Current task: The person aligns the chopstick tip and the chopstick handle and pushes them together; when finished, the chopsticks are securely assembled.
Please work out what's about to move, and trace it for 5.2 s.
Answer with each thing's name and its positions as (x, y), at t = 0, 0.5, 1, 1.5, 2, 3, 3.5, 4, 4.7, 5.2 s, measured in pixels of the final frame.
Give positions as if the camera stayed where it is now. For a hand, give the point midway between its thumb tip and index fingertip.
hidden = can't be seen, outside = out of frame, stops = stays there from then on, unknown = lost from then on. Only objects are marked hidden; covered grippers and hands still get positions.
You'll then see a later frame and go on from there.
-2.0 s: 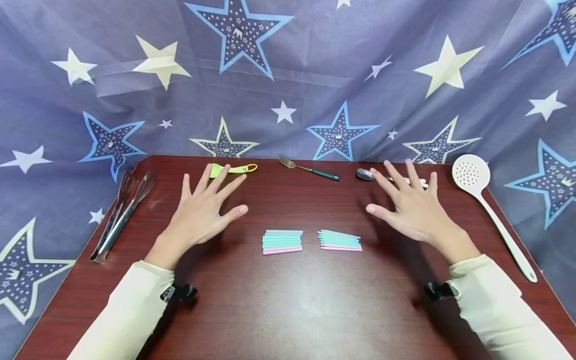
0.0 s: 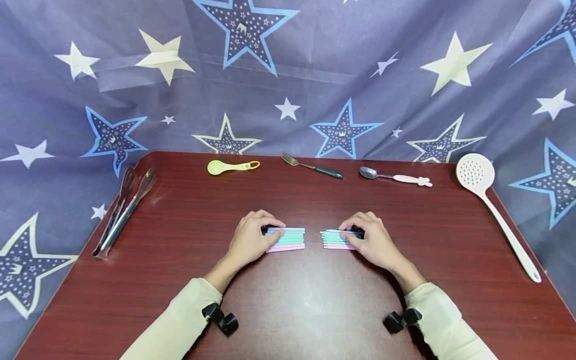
blue chopstick handle: (286, 229) (285, 229) (283, 218) (292, 214) (294, 217) (292, 221) (292, 221) (279, 210) (246, 191) (237, 186)
blue chopstick tip: (344, 232) (341, 231) (348, 224) (338, 216) (336, 218) (331, 223) (332, 222) (319, 208) (282, 183) (270, 179)
left hand: (278, 229) (277, 229) (276, 218) (284, 215) (287, 218) (289, 221) (290, 221) (273, 210) (242, 189) (233, 184)
right hand: (334, 232) (335, 233) (338, 224) (327, 216) (324, 220) (321, 224) (322, 220) (342, 211) (331, 229) (330, 232)

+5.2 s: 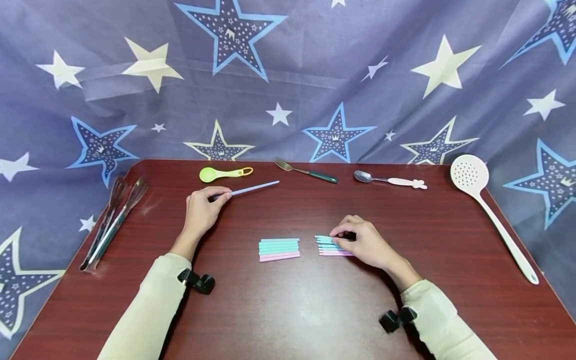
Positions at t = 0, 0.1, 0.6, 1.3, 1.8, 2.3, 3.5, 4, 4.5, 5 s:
blue chopstick handle: (280, 239) (280, 239) (280, 239) (280, 239) (280, 239) (280, 239) (278, 235) (285, 229) (290, 233) (289, 235)
left hand: (225, 191) (225, 191) (227, 194) (236, 195) (272, 229) (276, 239) (275, 234) (282, 229) (287, 233) (286, 233)

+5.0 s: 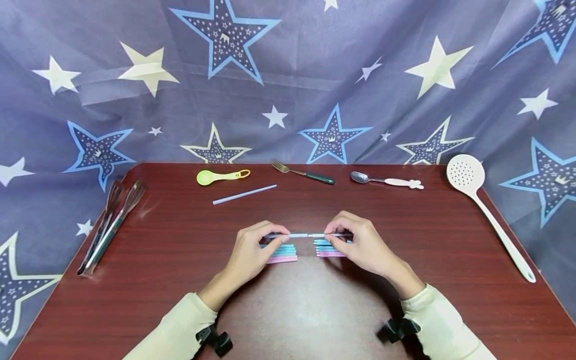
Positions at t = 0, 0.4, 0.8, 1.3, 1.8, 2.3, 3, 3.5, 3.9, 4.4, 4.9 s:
blue chopstick handle: (286, 236) (288, 237) (287, 238) (287, 239) (287, 240) (286, 240) (258, 222) (241, 211) (236, 205) stops
blue chopstick tip: (329, 235) (329, 236) (328, 238) (327, 238) (326, 240) (326, 239) (300, 220) (279, 204) (270, 199) (265, 196) (264, 194)
left hand: (283, 235) (284, 236) (285, 237) (285, 238) (285, 239) (285, 238) (256, 222) (238, 210) (231, 204) stops
right hand: (320, 236) (320, 237) (317, 239) (316, 239) (314, 241) (314, 239) (329, 226) (330, 238) stops

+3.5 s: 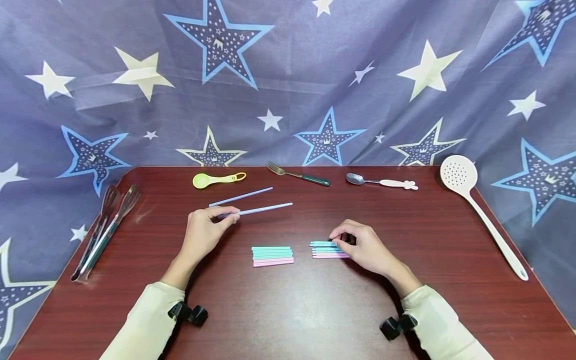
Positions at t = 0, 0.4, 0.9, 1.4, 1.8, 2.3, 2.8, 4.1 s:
blue chopstick tip: (275, 207) (266, 202) (261, 199) stops
left hand: (234, 213) (227, 208) (225, 208) (224, 207) (224, 205) (251, 221) (271, 250) (270, 249)

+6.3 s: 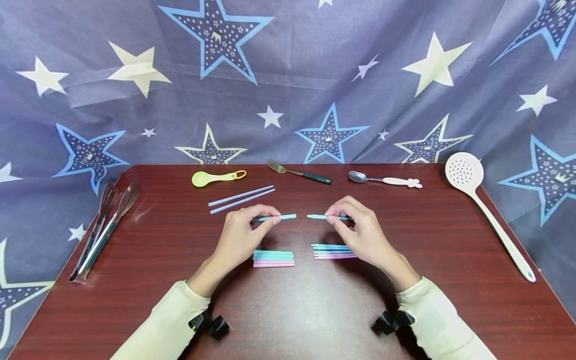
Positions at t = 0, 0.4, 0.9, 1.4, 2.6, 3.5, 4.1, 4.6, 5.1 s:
teal chopstick handle: (275, 217) (278, 222) (280, 226) (280, 227) (281, 232) (258, 228) (233, 216) stops
teal chopstick tip: (328, 217) (325, 221) (323, 226) (322, 227) (322, 228) (300, 227) (269, 208) (266, 207) (265, 203)
left hand: (275, 218) (277, 222) (280, 225) (281, 228) (285, 232) (259, 229) (234, 214) stops
right hand: (321, 218) (317, 221) (314, 226) (312, 228) (310, 229) (320, 227) (327, 240) (324, 245) (324, 246)

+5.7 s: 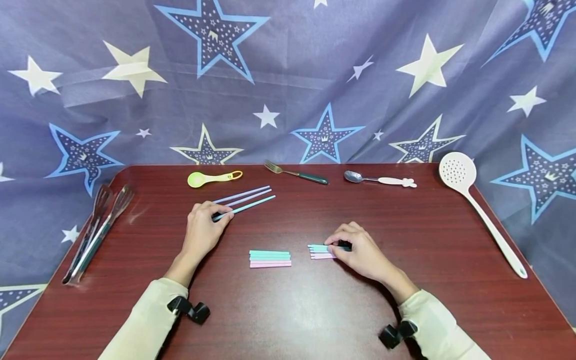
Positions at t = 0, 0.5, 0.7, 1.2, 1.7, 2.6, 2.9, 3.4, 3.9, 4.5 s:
teal chopstick handle: (269, 251) (269, 251) (269, 251) (269, 251) (270, 251) (269, 250) (269, 249) (261, 236) (263, 226) (273, 221)
teal chopstick tip: (328, 246) (328, 246) (328, 246) (328, 246) (328, 246) (330, 247) (331, 245) (334, 240) (333, 227) (327, 220)
left hand: (227, 211) (228, 211) (242, 216) (273, 252) (272, 251) (272, 249) (271, 246) (264, 232) (265, 224) (276, 221)
right hand: (321, 246) (320, 246) (320, 246) (319, 247) (320, 247) (322, 247) (322, 245) (326, 239) (325, 227) (318, 220)

